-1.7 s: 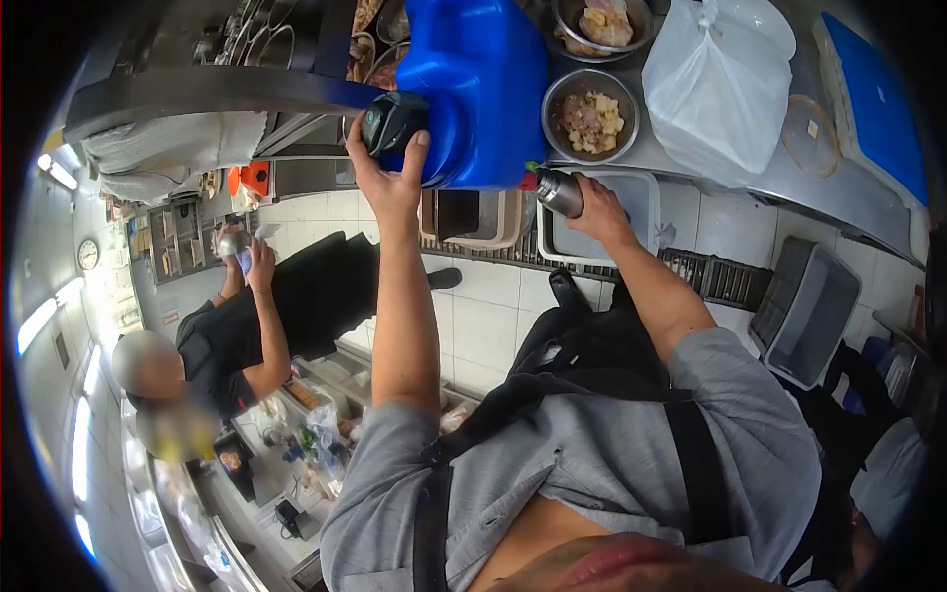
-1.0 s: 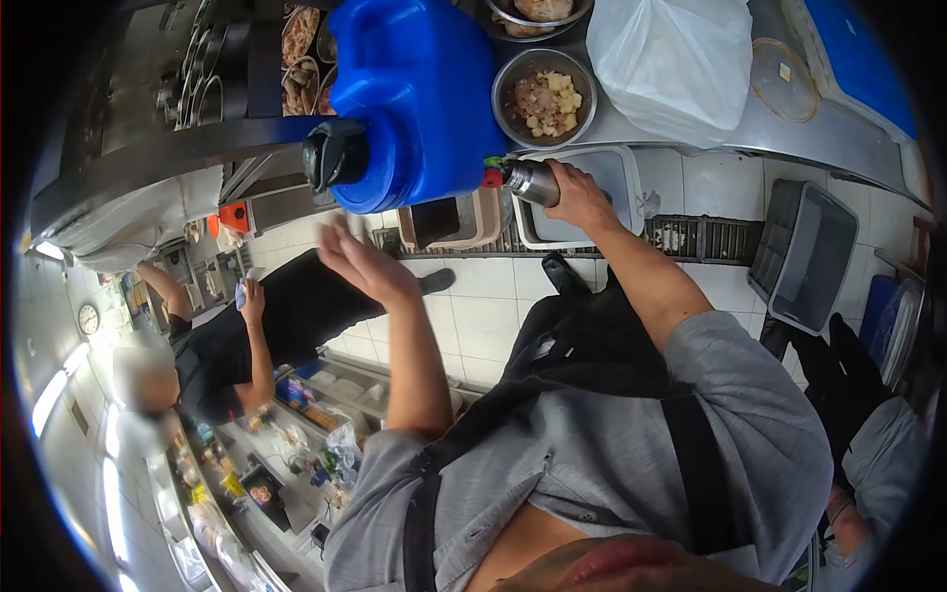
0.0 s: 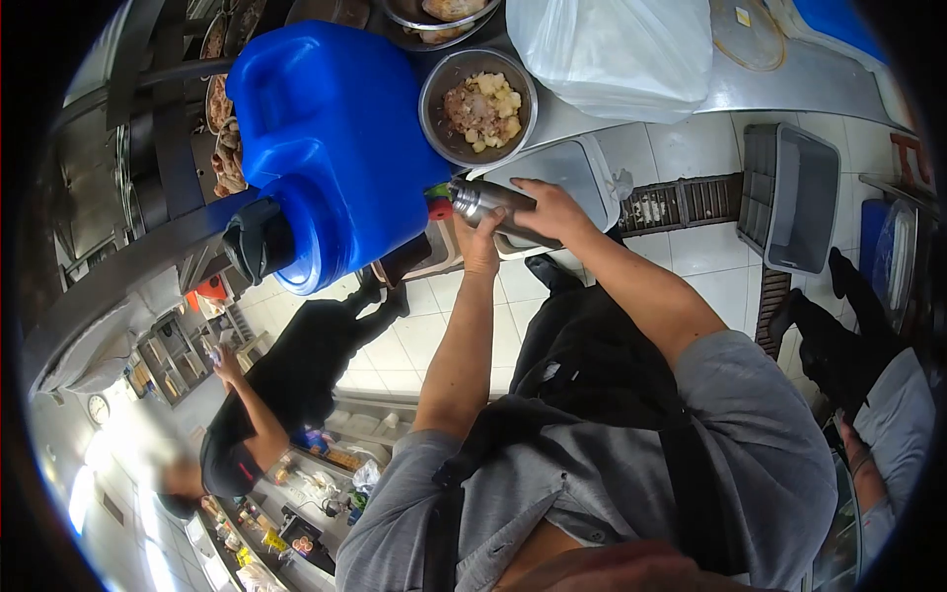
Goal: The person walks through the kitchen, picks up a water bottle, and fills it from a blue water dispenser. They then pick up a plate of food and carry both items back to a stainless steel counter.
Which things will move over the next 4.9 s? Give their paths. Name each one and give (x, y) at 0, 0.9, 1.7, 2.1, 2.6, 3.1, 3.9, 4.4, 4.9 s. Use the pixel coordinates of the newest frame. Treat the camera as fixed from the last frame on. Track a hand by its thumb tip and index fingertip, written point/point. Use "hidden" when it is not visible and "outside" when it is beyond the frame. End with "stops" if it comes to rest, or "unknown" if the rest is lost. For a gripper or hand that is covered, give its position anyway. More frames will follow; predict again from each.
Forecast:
black and green bottle lid: (259, 240) (259, 240) (259, 240) (259, 240) (255, 243) (158, 274) (166, 283) stops
left hand: (500, 207)/(473, 184) (506, 210)/(478, 189) (441, 280)/(428, 266) (266, 328)/(231, 318) (279, 248)/(214, 231) (169, 255)/(145, 265) (348, 237)/(270, 184) (327, 207)/(263, 186) (316, 251)/(243, 199)
right hand: (511, 206)/(511, 172) (550, 232)/(545, 188) (508, 229)/(498, 174) (504, 231)/(493, 174) (501, 230)/(488, 170) (498, 227)/(486, 172) (503, 225)/(493, 170) stops

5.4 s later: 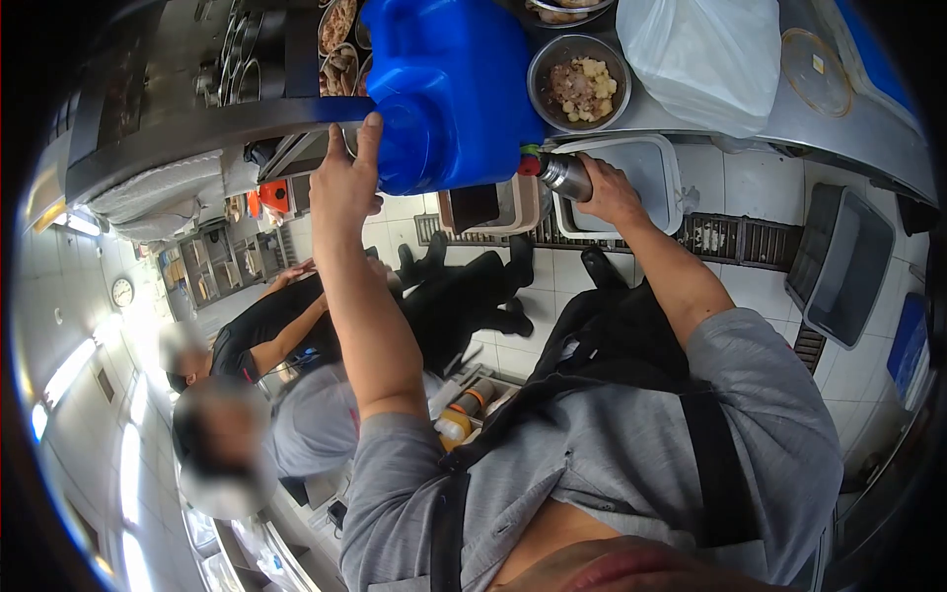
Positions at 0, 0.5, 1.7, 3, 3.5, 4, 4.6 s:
stainless steel water bottle: (567, 178) (568, 179) (570, 178) (572, 180) (570, 179) (574, 179) (594, 178)
left hand: (383, 110)/(341, 134) (374, 188)/(356, 186) (408, 213)/(385, 199) (410, 207)/(384, 191) (421, 148)/(361, 131) (387, 148)/(366, 105) (528, 161)/(542, 180)
right hand: (582, 200)/(581, 148) (583, 201)/(582, 150) (585, 202)/(584, 151) (585, 202)/(585, 151) (584, 204)/(583, 152) (589, 199)/(584, 150) (605, 201)/(604, 151)

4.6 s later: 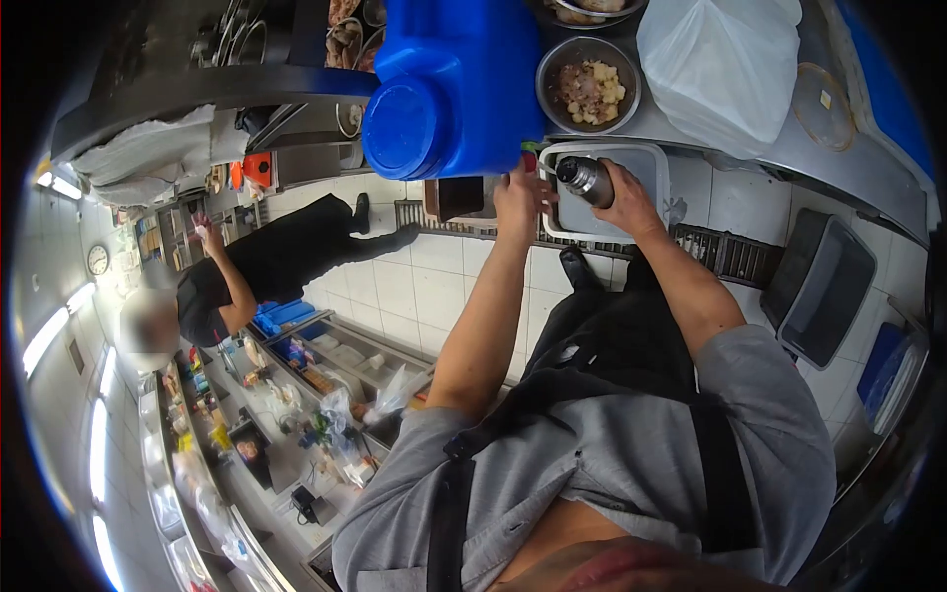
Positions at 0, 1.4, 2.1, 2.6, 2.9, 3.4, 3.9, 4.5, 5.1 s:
stainless steel water bottle: (589, 181) (611, 220) (610, 220) (617, 215) (610, 209) (598, 205) (460, 293) (375, 386) (366, 372)
black and green bottle lid: (254, 118) (254, 118) (254, 118) (249, 112) (239, 135) (450, 301) (373, 331) (351, 413) (328, 411)
left hand: (528, 157)/(538, 177) (540, 166)/(513, 165) (503, 202)/(497, 214) (250, 116)/(228, 122) (248, 127)/(227, 141) (455, 299)/(442, 297) (384, 352)/(355, 334) (363, 424)/(329, 412) (325, 418)/(305, 399)
right hand: (597, 203)/(603, 155) (602, 253)/(619, 185) (601, 257)/(614, 180) (606, 256)/(625, 179) (608, 246)/(623, 180) (608, 231)/(601, 172) (469, 315)/(437, 266) (392, 401)/(360, 378) (379, 380)/(344, 368)

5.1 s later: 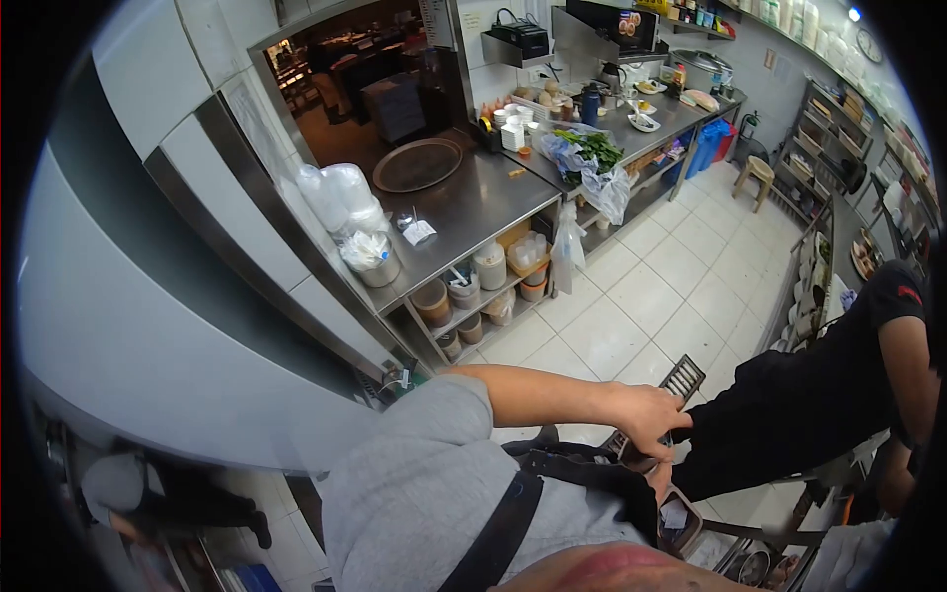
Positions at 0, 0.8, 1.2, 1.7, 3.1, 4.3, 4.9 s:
stainless steel water bottle: (639, 459) (626, 440) (616, 444) (679, 467) (745, 430) (749, 285) (763, 207)
black and green bottle lid: (658, 437) (639, 415) (628, 426) (705, 450) (761, 434) (759, 286) (767, 206)
left hand: (658, 452)/(696, 433) (609, 423)/(637, 405) (621, 430)/(648, 411) (713, 464)/(726, 444) (730, 382)/(734, 381) (703, 183)/(703, 184) (669, 139)/(665, 139)
right hand: (620, 460)/(666, 431) (604, 441)/(647, 409) (599, 451)/(641, 419) (661, 465)/(708, 452) (730, 415)/(756, 429) (738, 282)/(758, 284) (757, 206)/(769, 203)

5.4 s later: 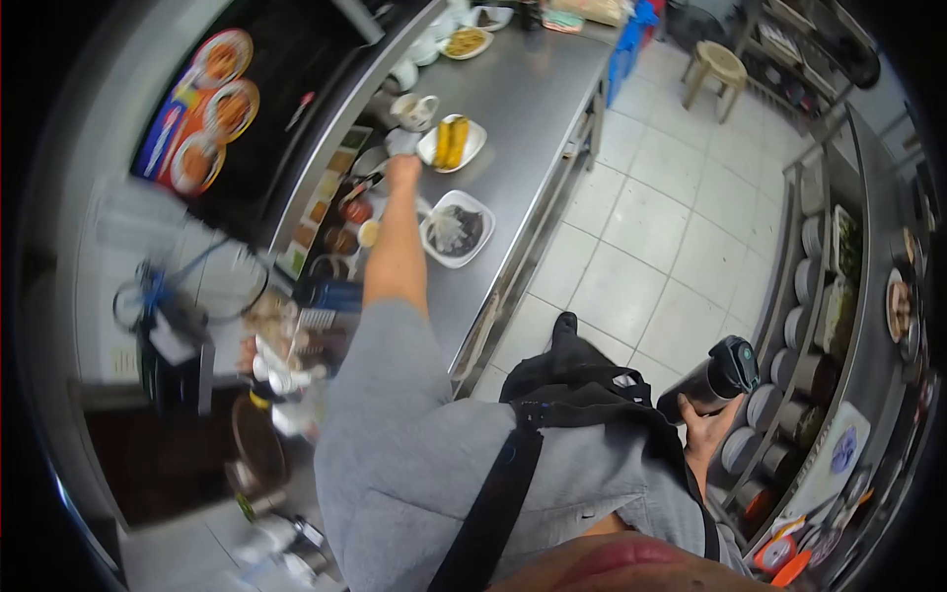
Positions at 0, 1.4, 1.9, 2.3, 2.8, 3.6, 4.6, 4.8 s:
stainless steel water bottle: (700, 392) (711, 420) (697, 545) outside outside outside outside outside
black and green bottle lid: (732, 364) (732, 398) (719, 538) outside outside outside outside outside
white plate of yellow food: (451, 144) (472, 123) (712, 297) (725, 501) (706, 561) outside outside outside
left hand: (412, 159)/(410, 163) (450, 131)/(452, 124) (696, 265)/(704, 260) (738, 483)/(740, 483) (727, 550)/(725, 550) outside outside outside
right hand: (681, 394)/(729, 367) (687, 420)/(738, 418) (682, 538)/(712, 553) outside outside outside outside outside

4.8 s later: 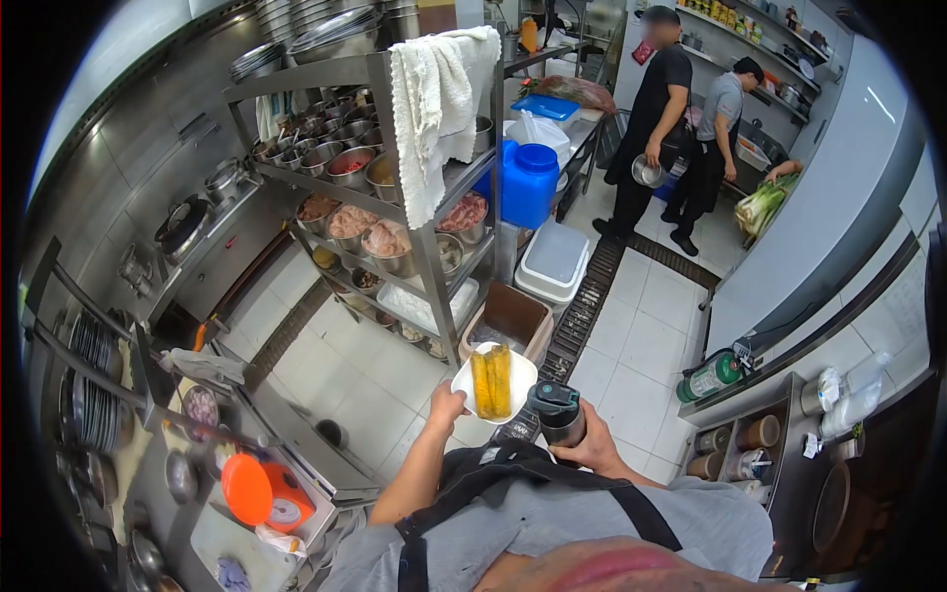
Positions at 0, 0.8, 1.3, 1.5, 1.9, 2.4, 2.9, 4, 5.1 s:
stainless steel water bottle: (562, 425) (556, 416) (558, 418) (558, 419) (557, 422) (534, 416) (412, 348) (247, 247) (165, 283)
black and green bottle lid: (555, 400) (549, 389) (550, 391) (552, 392) (550, 397) (522, 392) (394, 332) (241, 236) (159, 284)
white plate of yellow food: (494, 382) (485, 375) (487, 376) (488, 377) (486, 381) (434, 394) (327, 362) (196, 304) (151, 463)
left hand: (463, 390)/(463, 384) (454, 383)/(456, 377) (455, 382)/(457, 376) (455, 383)/(457, 377) (455, 387)/(456, 380) (411, 408)/(412, 401) (315, 379)/(313, 376) (200, 318)/(201, 317) (156, 459)/(158, 463)
right hand: (550, 448)/(571, 395) (545, 438)/(565, 388) (545, 440)/(566, 389) (546, 442)/(567, 391) (545, 445)/(566, 393) (523, 438)/(541, 385) (410, 371)/(418, 324) (246, 258)/(247, 240) (169, 286)/(161, 281)

